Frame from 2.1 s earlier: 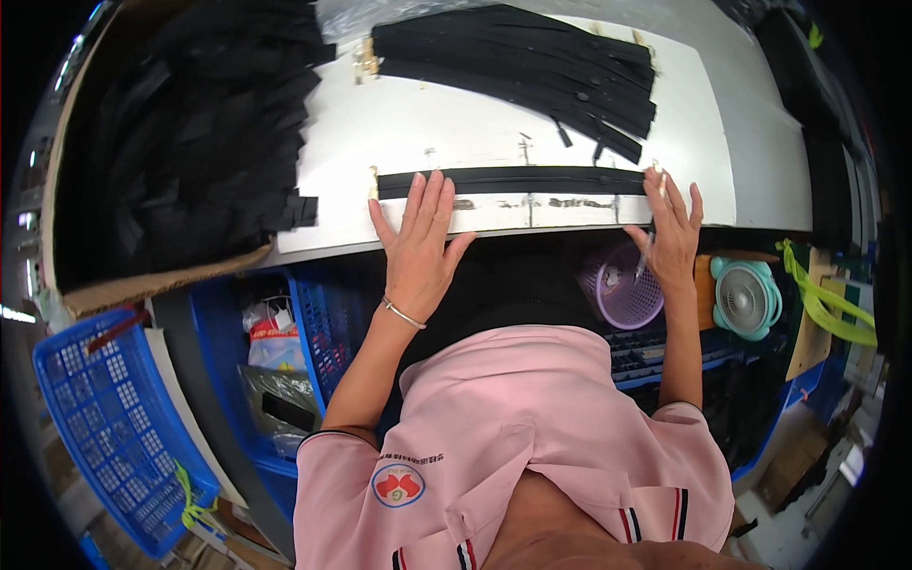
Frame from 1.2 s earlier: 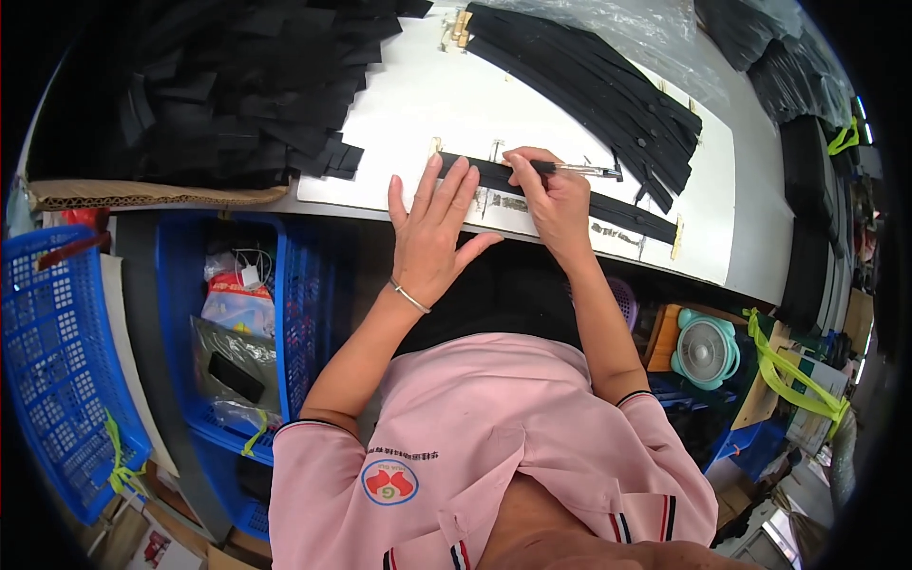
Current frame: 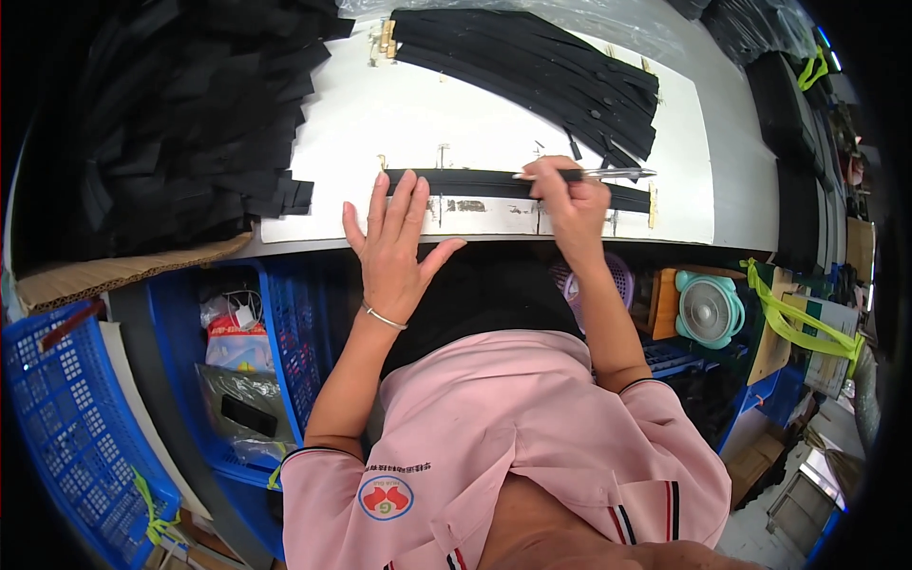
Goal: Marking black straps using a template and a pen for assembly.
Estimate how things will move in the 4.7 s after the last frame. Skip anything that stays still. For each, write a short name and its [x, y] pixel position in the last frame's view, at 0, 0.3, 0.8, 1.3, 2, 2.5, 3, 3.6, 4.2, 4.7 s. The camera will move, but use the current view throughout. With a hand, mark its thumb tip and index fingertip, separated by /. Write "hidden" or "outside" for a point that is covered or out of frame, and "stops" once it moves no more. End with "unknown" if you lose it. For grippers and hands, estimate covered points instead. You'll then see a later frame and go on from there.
clear pen with black grip: [587, 174] [601, 169] [596, 174] [594, 174] [651, 188] [638, 187] [653, 196] [667, 202] [664, 200] [665, 194]
bunch of black zipper straps: [533, 67] [533, 67] [533, 67] [533, 67] [533, 67] [533, 67] [533, 67] [516, 23] [518, 8] [525, 15]
left hand: [457, 244]/[422, 184] [467, 243]/[430, 180] [523, 247]/[512, 193] [512, 242]/[508, 193] [599, 206]/[605, 191] [595, 201]/[600, 193] [590, 202]/[605, 175] [588, 56]/[577, 21] [554, 0]/outside [385, 125]/[386, 110]
right hand: [534, 166]/[522, 170] [560, 162]/[550, 166] [553, 169]/[545, 175] [562, 185]/[554, 194] [628, 177]/[615, 182] [615, 180]/[610, 185] [622, 193]/[613, 202] [629, 191]/[620, 199] [630, 189]/[621, 199] [634, 184]/[623, 192]

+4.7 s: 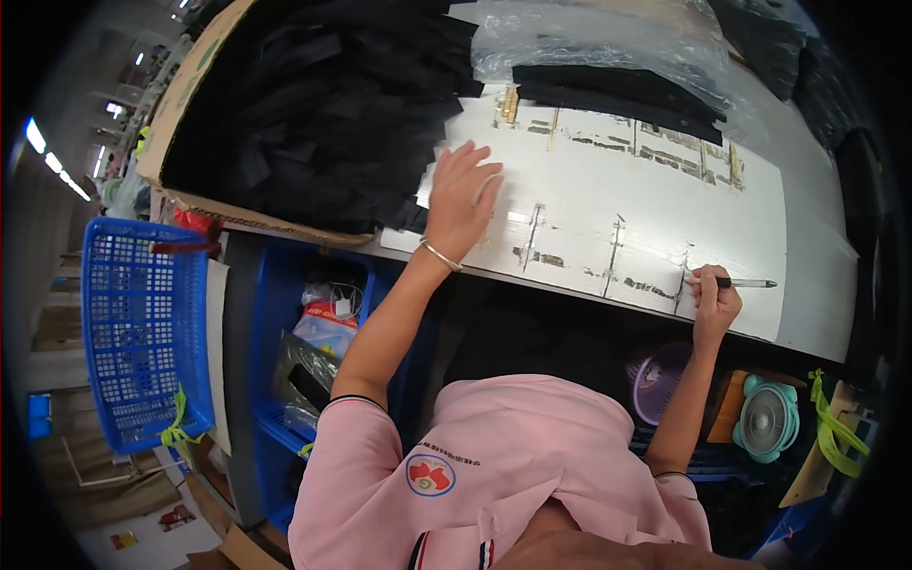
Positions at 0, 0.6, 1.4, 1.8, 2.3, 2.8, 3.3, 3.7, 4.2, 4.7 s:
clear pen with black grip: [734, 282] [734, 278] [730, 273] [735, 281] [734, 284] [737, 285] [626, 315] [686, 329] [719, 315] [605, 237]
black zipper strap: hidden hidden hidden hidden hidden [337, 163] [553, 226] [605, 249] stops
left hand: [497, 178]/[499, 167] [291, 22]/[278, 21] [275, 21]/[247, 32] [389, 167]/[392, 153] [394, 169]/[404, 140] [425, 167]/[422, 161] [621, 287]/[632, 245] [572, 292]/[564, 237] [544, 286]/[522, 228] [545, 287]/[522, 229]
right hand: [706, 269]/[696, 276] [705, 264]/[696, 268] [703, 263]/[693, 265] [705, 266]/[695, 269] [705, 267]/[695, 269] [708, 266]/[698, 266] [636, 292]/[642, 269] [696, 303]/[703, 279] [701, 280]/[705, 258] [559, 222]/[558, 218]

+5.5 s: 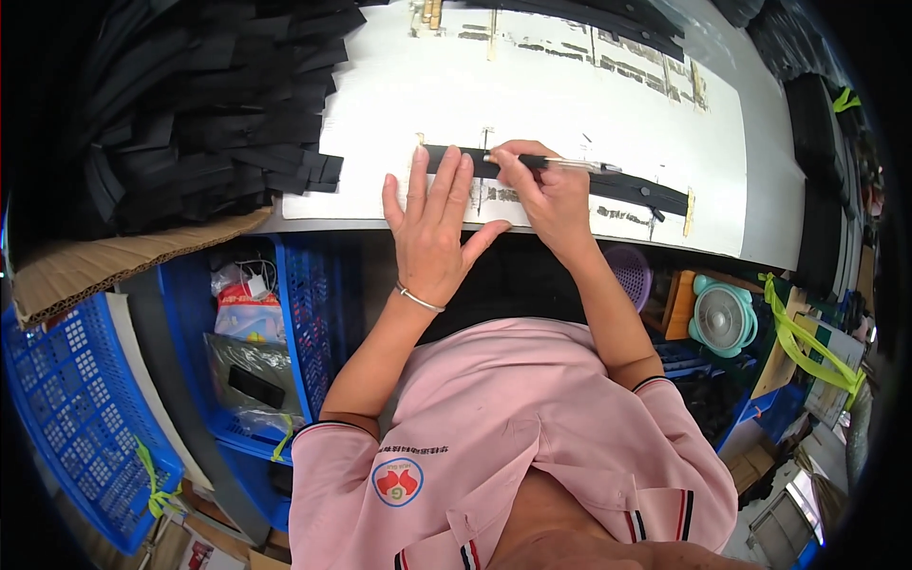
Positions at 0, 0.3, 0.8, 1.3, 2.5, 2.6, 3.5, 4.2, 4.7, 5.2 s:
clear pen with black grip: [553, 162] [543, 165] [643, 169] [630, 166] [704, 184] [699, 183] [685, 186] [687, 190] [708, 208] [709, 204]
black zipper strap: [561, 175] [561, 175] [561, 175] [561, 175] [561, 175] [561, 175] [561, 175] [561, 175] [555, 175] [570, 114]
left hand: [499, 227]/[466, 161] [497, 226]/[466, 161] [491, 223]/[455, 162] [530, 209]/[525, 163] [552, 181]/[558, 172] [566, 188]/[573, 176] [633, 197]/[638, 192] [634, 198]/[639, 192] [609, 215]/[618, 187] [427, 128]/[456, 108]
right hand: [500, 158]/[498, 157] [494, 172]/[497, 173] [602, 157]/[591, 160] [591, 156]/[586, 165] [675, 176]/[662, 180] [673, 176]/[660, 180] [662, 176]/[654, 178] [662, 185]/[656, 189] [676, 192]/[666, 195] [681, 184]/[669, 181]

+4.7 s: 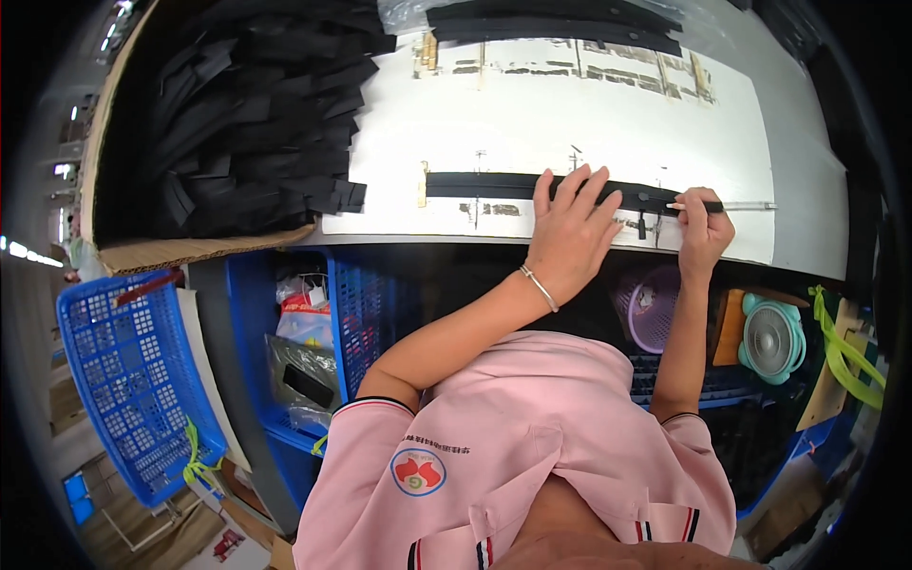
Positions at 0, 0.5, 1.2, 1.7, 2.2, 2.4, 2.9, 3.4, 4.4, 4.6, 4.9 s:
clear pen with black grip: [724, 207] [723, 202] [716, 195] [717, 196] [714, 194] [714, 193] [626, 256] [674, 258] [559, 154] [546, 163] [540, 168]
black zipper strap: [559, 190] [568, 128] stops
black zipper strap: hidden hidden hidden hidden [277, 144] [373, 150] [529, 198] [563, 188] stops
left hand: [612, 224]/[618, 194] [434, 157]/[457, 137] [357, 166]/[370, 160] [304, 166]/[300, 149] [330, 134]/[325, 127] [467, 137]/[471, 117] [603, 224]/[625, 214] [516, 233]/[508, 190] [499, 226]/[471, 178] stops
right hand: [688, 193]/[678, 198] [691, 184]/[679, 184] [679, 179]/[669, 178] [681, 179]/[671, 178] [676, 179]/[668, 177] [679, 177]/[669, 175] [638, 231]/[642, 203] [665, 235]/[675, 202] [507, 156]/[497, 153] [499, 163]/[500, 166] [493, 170]/[498, 172]

